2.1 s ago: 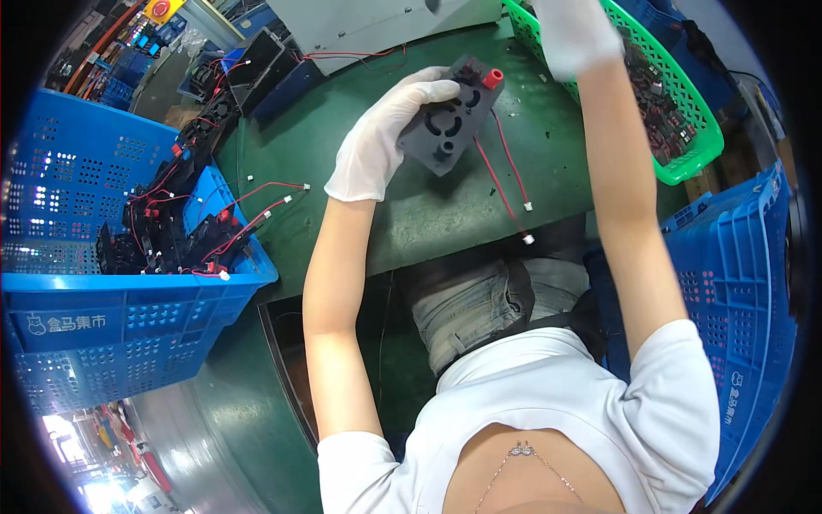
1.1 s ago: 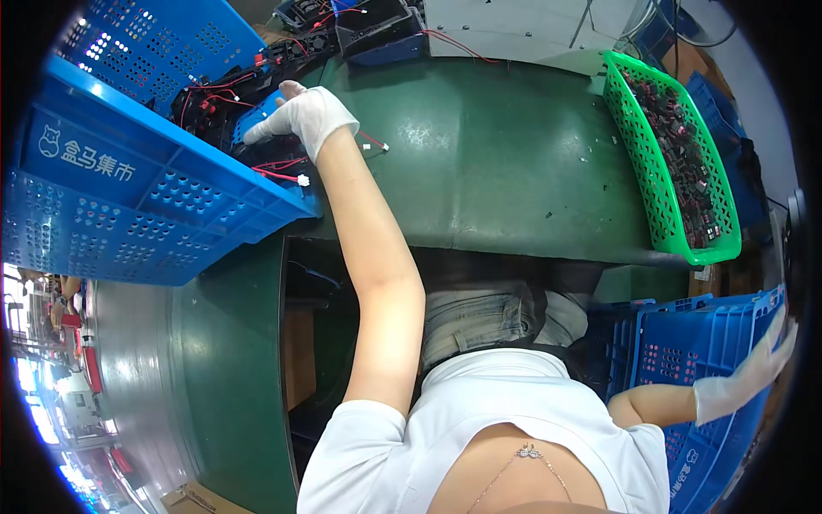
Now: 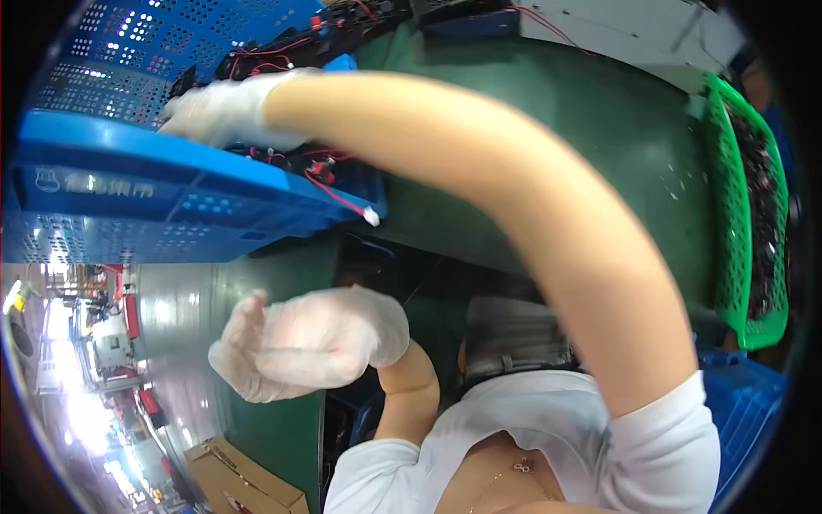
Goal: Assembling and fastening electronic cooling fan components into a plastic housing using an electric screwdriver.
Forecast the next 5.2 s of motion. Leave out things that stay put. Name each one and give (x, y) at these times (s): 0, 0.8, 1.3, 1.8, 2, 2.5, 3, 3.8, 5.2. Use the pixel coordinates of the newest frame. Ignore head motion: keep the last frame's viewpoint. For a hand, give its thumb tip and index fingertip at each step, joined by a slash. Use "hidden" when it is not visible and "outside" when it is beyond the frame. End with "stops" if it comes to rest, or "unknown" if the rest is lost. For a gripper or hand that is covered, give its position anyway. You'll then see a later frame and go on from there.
black dual-fan housing with red wires: hidden hidden hidden hidden hidden hidden hidden (600, 135) (641, 45)
left hand: (266, 381)/(210, 341) (323, 169)/(208, 233) (313, 203)/(227, 237) (311, 211)/(226, 238) (319, 203)/(247, 220) (312, 203)/(223, 233) (311, 198)/(224, 223) (559, 163)/(583, 134) (639, 45)/(644, 40)
right hand: (178, 153)/(167, 139) (277, 76)/(280, 64) (271, 172)/(273, 153) (363, 22)/(297, 0) (335, 27)/(346, 8) (352, 90)/(331, 71) (277, 169)/(277, 146) unknown

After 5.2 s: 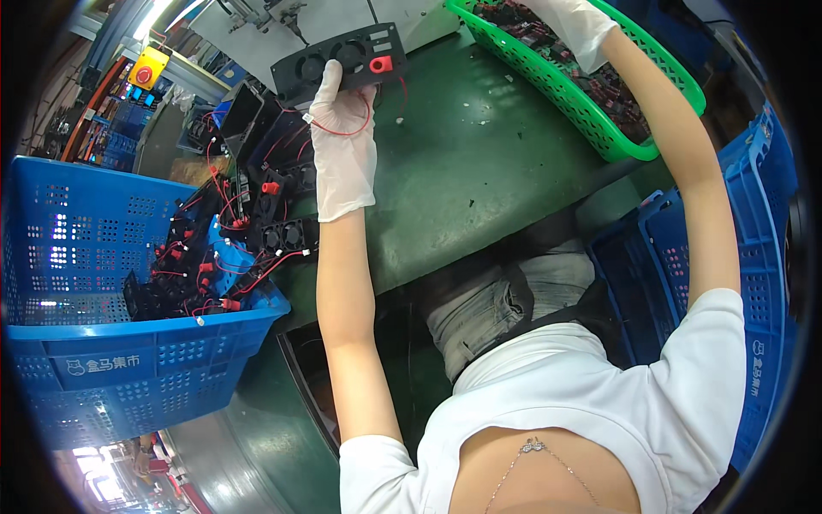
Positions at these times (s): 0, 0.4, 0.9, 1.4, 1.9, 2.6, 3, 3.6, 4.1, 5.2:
black dual-fan housing with red wires: (339, 63) (346, 68) (335, 72) (349, 74) (348, 75) (341, 74) (331, 74) (378, 62) (430, 120) (411, 119)
left hand: (333, 67)/(338, 57) (337, 68)/(343, 57) (351, 67)/(340, 60) (372, 67)/(359, 60) (367, 69)/(355, 59) (365, 70)/(353, 61) (357, 66)/(338, 57) (376, 98)/(376, 49) (423, 81)/(442, 82) (390, 104)/(399, 103)
right hand: outside (401, 45)/(370, 20) (409, 13)/(378, 30) (390, 7)/(373, 28) (397, 20)/(381, 45) (376, 40)/(376, 57) (376, 43)/(376, 53) outside/(390, 18) (442, 64)/(399, 60) outside

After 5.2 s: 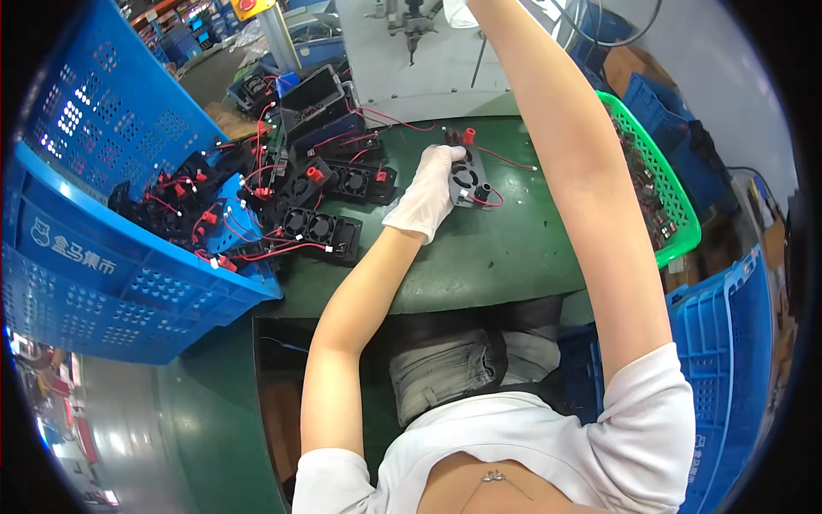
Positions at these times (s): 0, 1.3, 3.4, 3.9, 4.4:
black dual-fan housing with red wires: (465, 170) (459, 171) (458, 174) (513, 193) (750, 380)
electric screwdriver with metal nozzle: (414, 28) (469, 74) (478, 88) (412, 38) (412, 38)
left hand: (455, 148)/(462, 151) (460, 148)/(459, 149) (475, 147)/(487, 148) (498, 158)/(516, 128) (344, 177)/(358, 142)
right hand: outside outside outside (544, 168)/(551, 139) (760, 336)/(779, 316)

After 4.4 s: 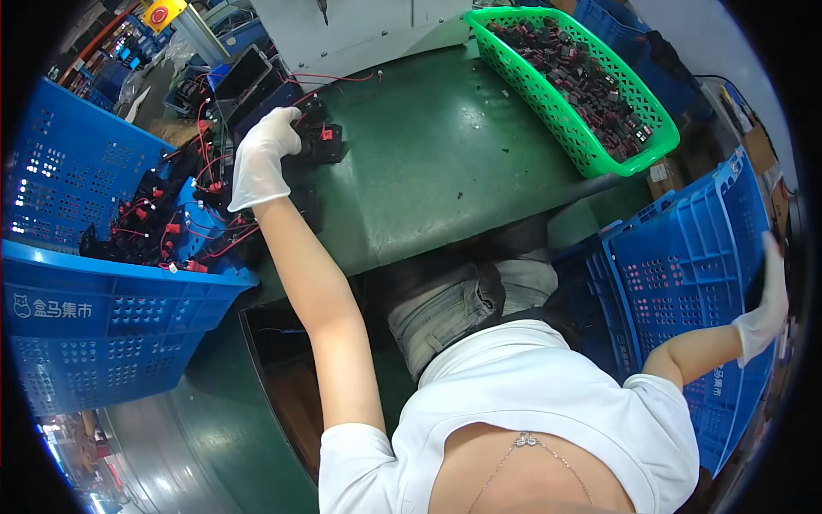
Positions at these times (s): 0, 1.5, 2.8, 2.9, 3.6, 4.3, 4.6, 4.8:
black dual-fan housing with red wires: (308, 143) (331, 47) (440, 74) (439, 73) (434, 72) stops
left hand: (293, 152)/(299, 114) (311, 43)/(333, 23) (437, 77)/(432, 45) (436, 77)/(429, 43) (421, 95)/(412, 49) stops
right hand: (760, 239)/(777, 218) (495, 10)/outside (447, 38)/(425, 34) (446, 39)/(423, 33) (449, 62)/(422, 46) (445, 55)/(424, 47) (436, 52)/(415, 39) (437, 50)/(417, 29)

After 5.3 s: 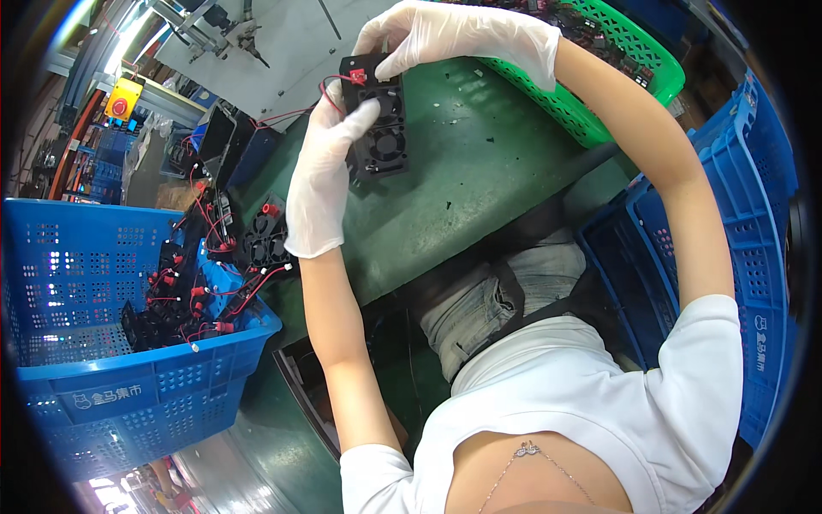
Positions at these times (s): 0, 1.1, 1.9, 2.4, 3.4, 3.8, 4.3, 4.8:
black dual-fan housing with red wires: (376, 116) (256, 161) (312, 117) (338, 123) (343, 131) stops
electric screwdriver with metal nozzle: (245, 40) (245, 40) (245, 40) (244, 38) (293, 56) (297, 55) (298, 62) (304, 52)
left hand: (379, 104)/(371, 70) (182, 172)/(220, 154) (272, 91)/(298, 68) (325, 101)/(324, 91) (326, 111)/(339, 107) (329, 107)/(343, 103) (334, 106)/(348, 100) (331, 103)/(347, 95)
right hand: (375, 74)/(351, 63) (327, 68)/(335, 57) (267, 61)/(285, 56) outside outside outside outside outside

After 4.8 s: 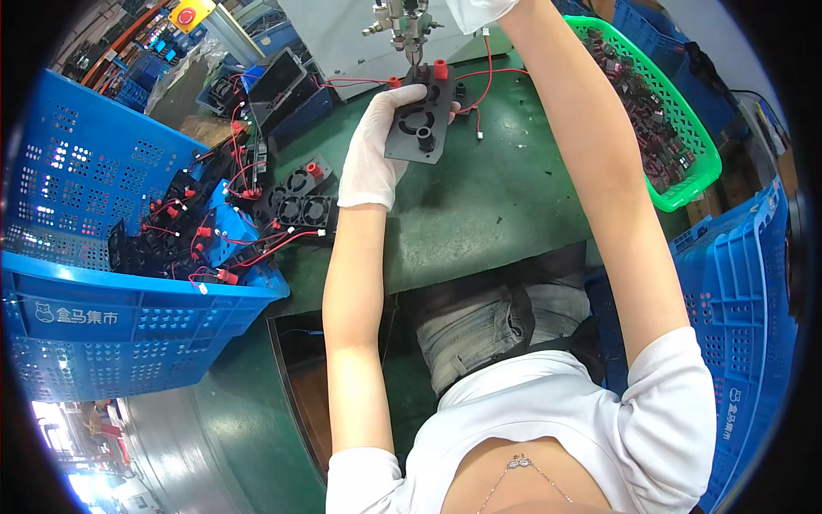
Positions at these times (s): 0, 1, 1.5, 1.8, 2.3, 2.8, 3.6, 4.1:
black dual-fan housing with red wires: (421, 116) (423, 116) (424, 113) (421, 117) (416, 121) (400, 118) (408, 121) (419, 126)
left hand: (418, 88)/(430, 87) (420, 91)/(432, 94) (417, 88)/(429, 88) (415, 93)/(425, 96) (413, 99)/(408, 89) (396, 94)/(388, 86) (407, 93)/(399, 86) (415, 100)/(419, 101)

